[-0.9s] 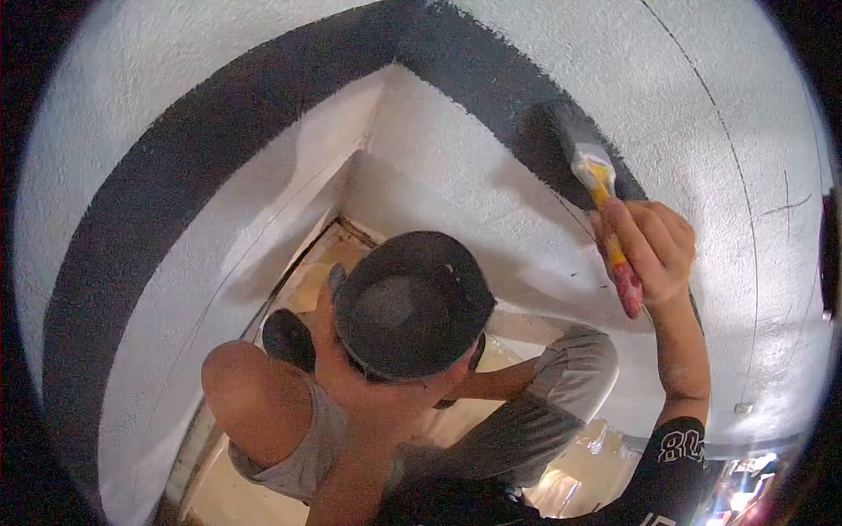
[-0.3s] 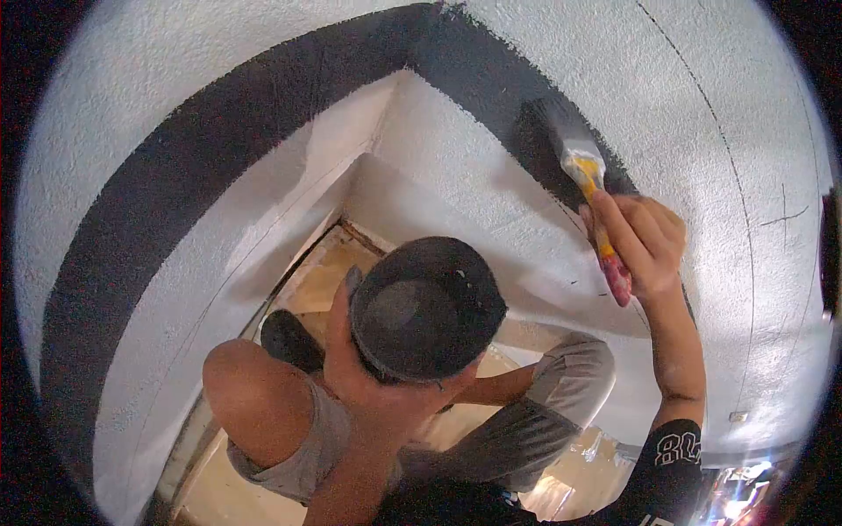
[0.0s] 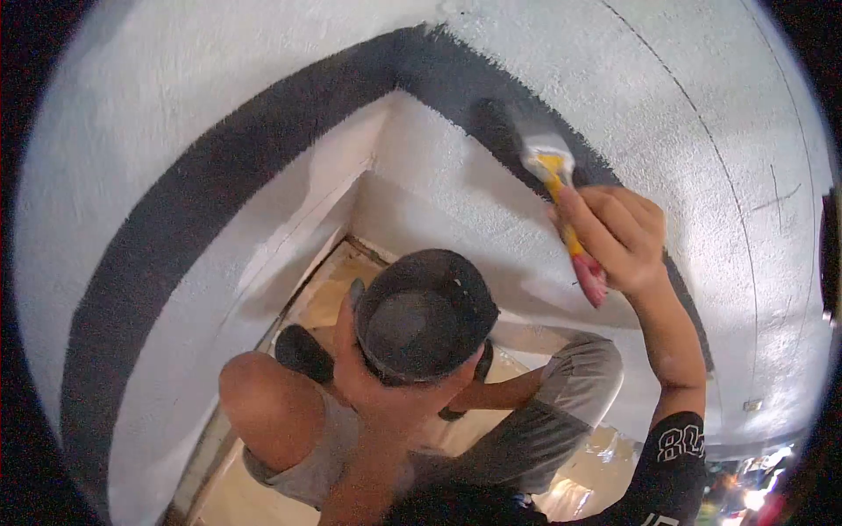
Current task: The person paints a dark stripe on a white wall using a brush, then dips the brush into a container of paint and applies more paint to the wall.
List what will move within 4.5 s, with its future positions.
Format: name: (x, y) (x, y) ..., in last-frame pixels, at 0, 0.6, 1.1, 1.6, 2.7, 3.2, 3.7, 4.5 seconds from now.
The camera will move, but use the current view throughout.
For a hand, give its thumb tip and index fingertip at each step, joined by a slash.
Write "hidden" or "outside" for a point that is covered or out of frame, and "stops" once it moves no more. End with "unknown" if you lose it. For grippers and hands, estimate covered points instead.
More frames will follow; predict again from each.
paintbrush with yellow and red handle: (555, 187) (621, 309) (656, 381) (668, 401) (645, 331) (652, 336) (675, 407) (690, 403)
yellow container of dark paint: (421, 318) (450, 315) (501, 347) (555, 420) (473, 337) (467, 341) (444, 350) (526, 358)
left hand: (471, 357)/(349, 286) (484, 333)/(387, 295) (520, 345)/(473, 321) (564, 428)/(543, 414) (489, 357)/(436, 317) (478, 352)/(440, 328) (458, 351)/(422, 333) (544, 361)/(512, 343)
right hand: (556, 210)/(562, 188) (609, 330)/(624, 318) (661, 399)/(659, 383) (668, 420)/(669, 405) (637, 347)/(650, 334) (637, 354)/(662, 341) (667, 418)/(675, 410) (681, 414)/(688, 407)

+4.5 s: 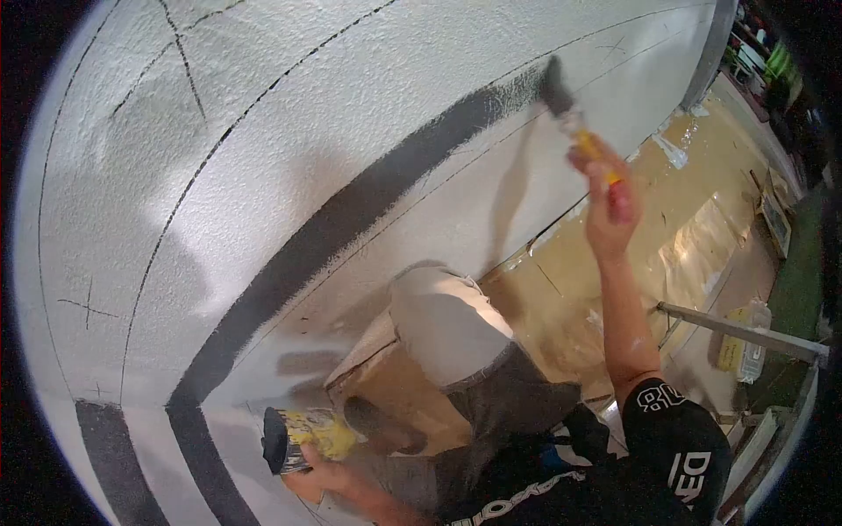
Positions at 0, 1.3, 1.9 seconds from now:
paintbrush with yellow and red handle: (581, 135) (597, 121) (647, 109)
right hand: (591, 167)/(591, 138) (608, 146)/(605, 125) (654, 130)/(648, 111)

